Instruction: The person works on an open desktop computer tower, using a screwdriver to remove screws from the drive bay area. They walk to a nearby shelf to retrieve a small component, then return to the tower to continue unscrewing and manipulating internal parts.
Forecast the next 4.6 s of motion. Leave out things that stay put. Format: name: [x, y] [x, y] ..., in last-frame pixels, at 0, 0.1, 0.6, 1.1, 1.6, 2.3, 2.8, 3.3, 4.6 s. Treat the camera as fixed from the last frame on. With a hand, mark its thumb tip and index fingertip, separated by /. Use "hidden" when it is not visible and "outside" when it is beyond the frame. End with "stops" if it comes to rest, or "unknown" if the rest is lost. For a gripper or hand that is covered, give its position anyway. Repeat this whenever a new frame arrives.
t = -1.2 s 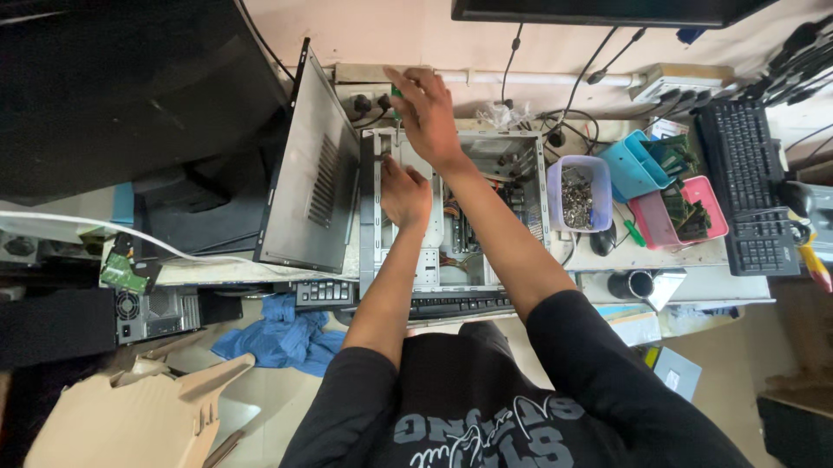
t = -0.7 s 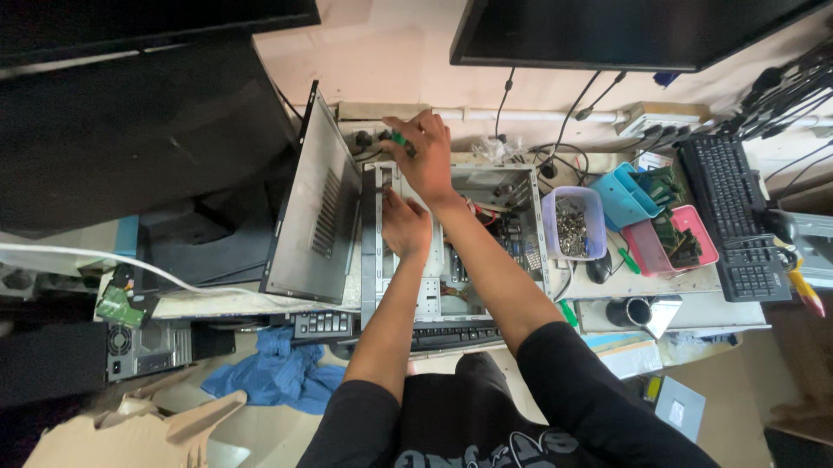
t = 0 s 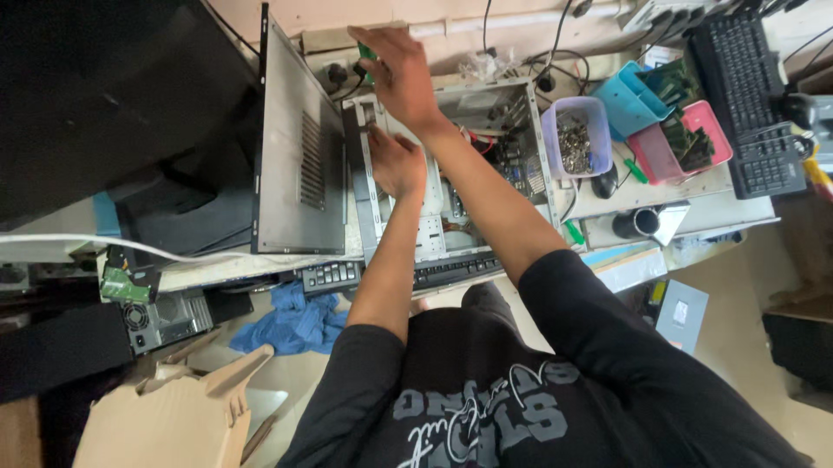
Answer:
green-handled screwdriver: [367, 62] [374, 64] [379, 64] [370, 69] [376, 67] [394, 68] [375, 84] [379, 78] [587, 202]
right hand: [360, 62]/[348, 25] [360, 64]/[352, 29] [381, 68]/[361, 24] [365, 73]/[351, 39] [371, 73]/[359, 32] [393, 65]/[392, 18] [369, 62]/[335, 29] [380, 58]/[357, 32] [626, 210]/[623, 211]

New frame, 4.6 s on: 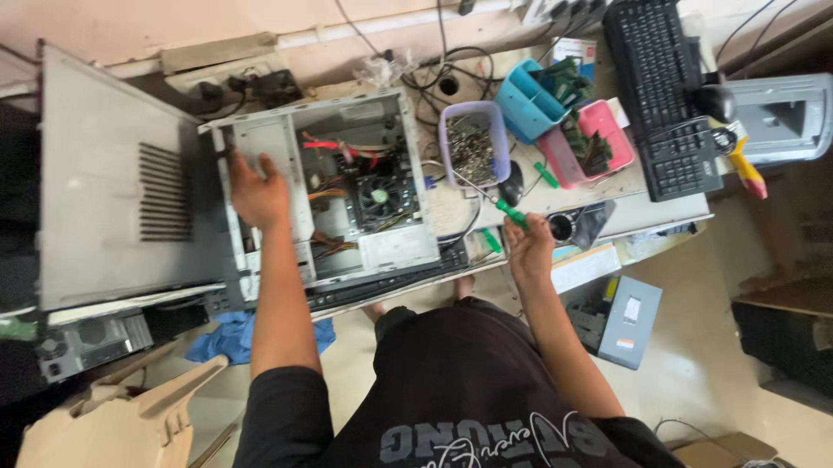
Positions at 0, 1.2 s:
green-handled screwdriver: [502, 207] [498, 180]
right hand: [533, 216]/[531, 217] [459, 243]/[466, 245]

